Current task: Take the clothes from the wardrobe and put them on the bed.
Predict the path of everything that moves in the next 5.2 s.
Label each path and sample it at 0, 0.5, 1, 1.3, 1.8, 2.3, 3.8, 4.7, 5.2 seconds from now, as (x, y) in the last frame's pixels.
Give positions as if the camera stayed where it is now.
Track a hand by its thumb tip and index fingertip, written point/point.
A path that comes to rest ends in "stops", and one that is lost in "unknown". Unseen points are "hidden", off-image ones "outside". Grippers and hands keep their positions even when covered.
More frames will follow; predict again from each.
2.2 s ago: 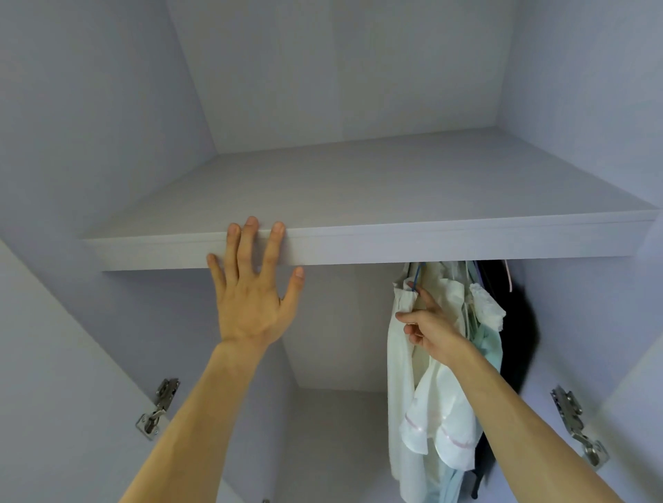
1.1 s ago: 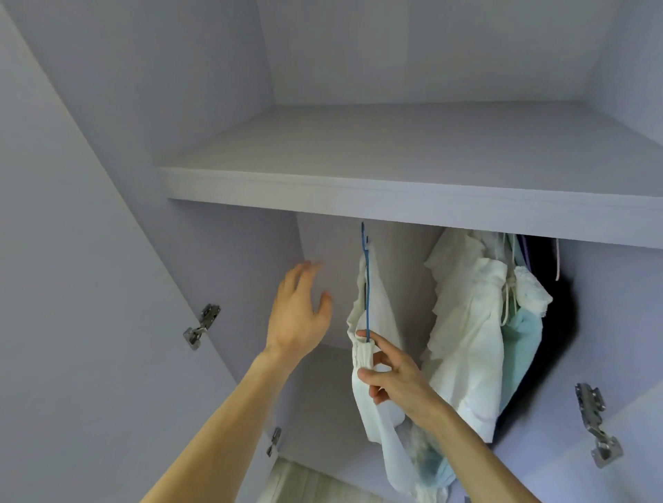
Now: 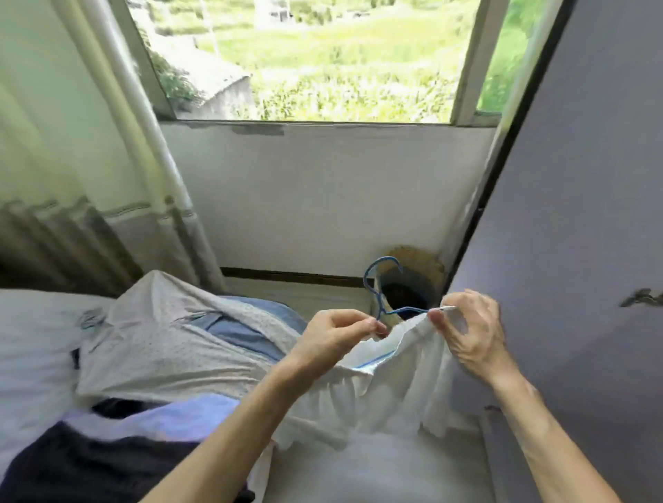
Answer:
long white elastic-waist skirt on blue hanger: (368, 396) outside outside outside outside outside outside hidden hidden
left hand: (377, 320)/(384, 332) (148, 405)/(165, 387) outside outside outside outside (162, 395)/(164, 379) (608, 377)/(632, 362) outside
right hand: (435, 307)/(439, 308) (222, 340)/(242, 328) outside/(3, 324) outside outside (22, 471)/(5, 437) (197, 355)/(195, 345) outside outside

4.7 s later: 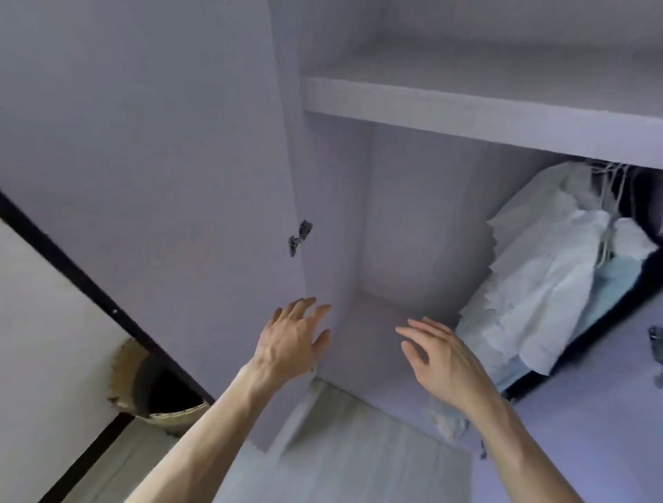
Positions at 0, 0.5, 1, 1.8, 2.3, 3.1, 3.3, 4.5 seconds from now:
short white pleated skirt on hanger: (554, 275) (554, 275) (554, 275) (481, 270) (490, 262) (397, 355) (341, 409) hidden
left hand: (331, 326)/(330, 298) (437, 182)/(451, 138) (484, 139)/(483, 90) (487, 137)/(484, 87) (485, 138)/(481, 88) (387, 303)/(385, 304) (337, 365)/(340, 368) unknown
right hand: (406, 343)/(399, 331) (541, 319)/(552, 292) (573, 258)/(605, 241) (508, 223)/(509, 211) (498, 213)/(499, 198) (404, 367)/(395, 345) (360, 452)/(346, 418) unknown

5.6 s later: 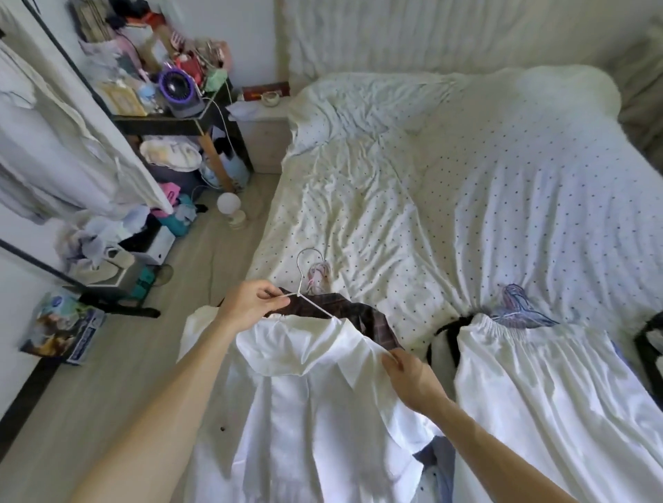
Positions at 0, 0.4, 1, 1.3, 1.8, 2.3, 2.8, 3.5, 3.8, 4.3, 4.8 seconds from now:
long white elastic-waist skirt on blue hanger: (554, 415) (554, 415) (554, 415) (554, 415) (544, 415) (593, 451) outside outside outside (313, 461) (313, 366)
short white pleated skirt on hanger: (311, 410) (314, 352) stops
left hand: (290, 303)/(284, 302) (307, 298)/(299, 275) (352, 361)/(343, 335) (462, 350)/(448, 328) (495, 336)/(470, 329) (514, 364)/(514, 369) outside unknown
right hand: (386, 355)/(393, 373) (367, 351)/(377, 323) (444, 388)/(443, 374) (573, 385)/(578, 372) (589, 339)/(598, 333) (654, 374)/(661, 374) outside outside outside (404, 378)/(406, 387) (378, 311)/(378, 304)

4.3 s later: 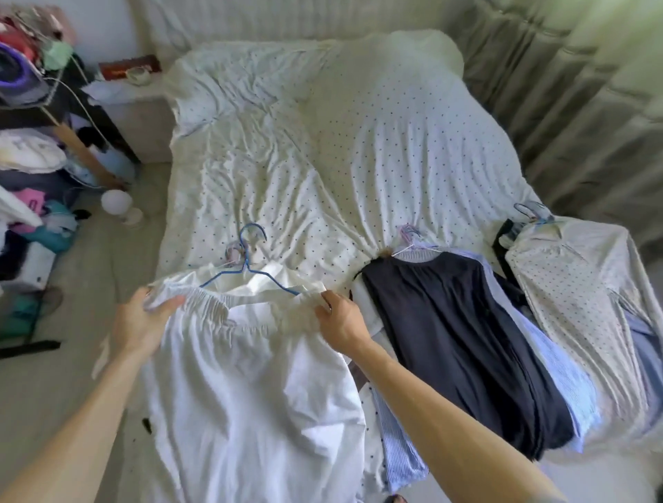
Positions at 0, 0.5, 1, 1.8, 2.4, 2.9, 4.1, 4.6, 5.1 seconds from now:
long white elastic-waist skirt on blue hanger: (254, 399) (249, 341) (231, 343) stops
left hand: (189, 290)/(165, 300) (191, 262)/(175, 267) (220, 308)/(206, 294) outside unknown
right hand: (322, 310)/(325, 316) (297, 269)/(296, 263) (332, 355)/(334, 340) outside unknown

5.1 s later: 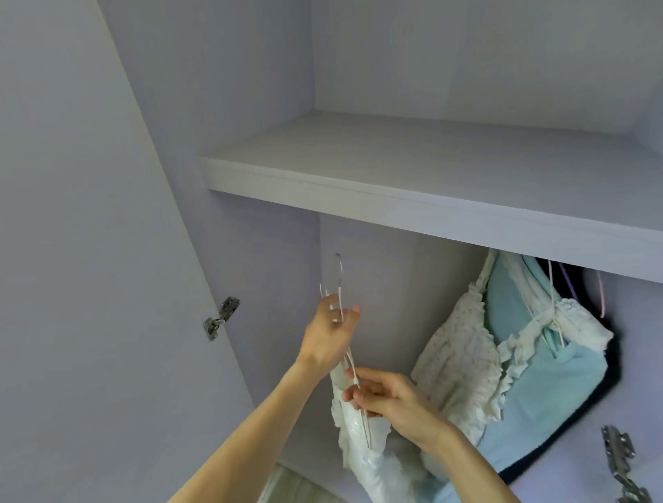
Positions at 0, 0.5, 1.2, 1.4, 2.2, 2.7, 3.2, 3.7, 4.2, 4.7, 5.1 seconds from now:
white strappy dress on white wire hanger: (363, 441) (293, 462) (284, 396) (320, 405) outside hidden hidden hidden hidden hidden hidden
left hand: (355, 311)/(341, 298) (267, 299)/(256, 280) (278, 393)/(226, 384) (283, 403)/(293, 405) outside unknown
right hand: (355, 393)/(346, 375) (331, 353)/(327, 363) (508, 282)/(476, 293) (564, 285)/(532, 287) outside unknown

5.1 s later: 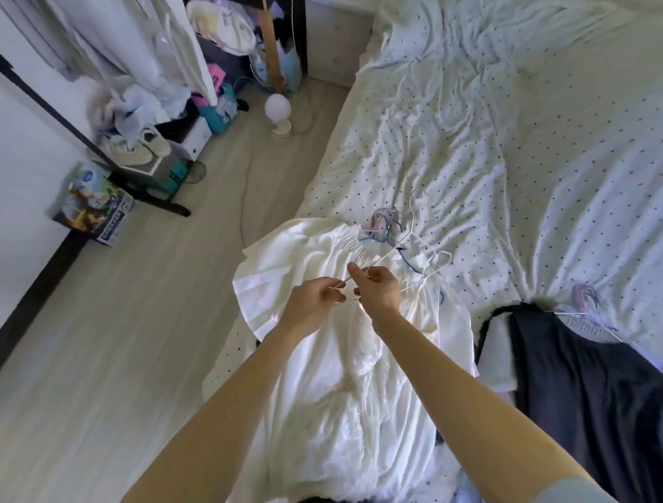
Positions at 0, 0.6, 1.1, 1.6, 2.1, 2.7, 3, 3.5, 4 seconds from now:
white strappy dress on white wire hanger: (363, 394) (373, 337) (375, 354) (375, 354) (375, 354) hidden hidden hidden hidden
left hand: (334, 291)/(341, 285) (319, 231)/(327, 230) (345, 266)/(338, 249) (364, 281)/(360, 253) outside outside unknown
right hand: (349, 262)/(359, 275) (416, 297)/(429, 283) (409, 308)/(422, 291) (450, 355)/(465, 336) outside unknown

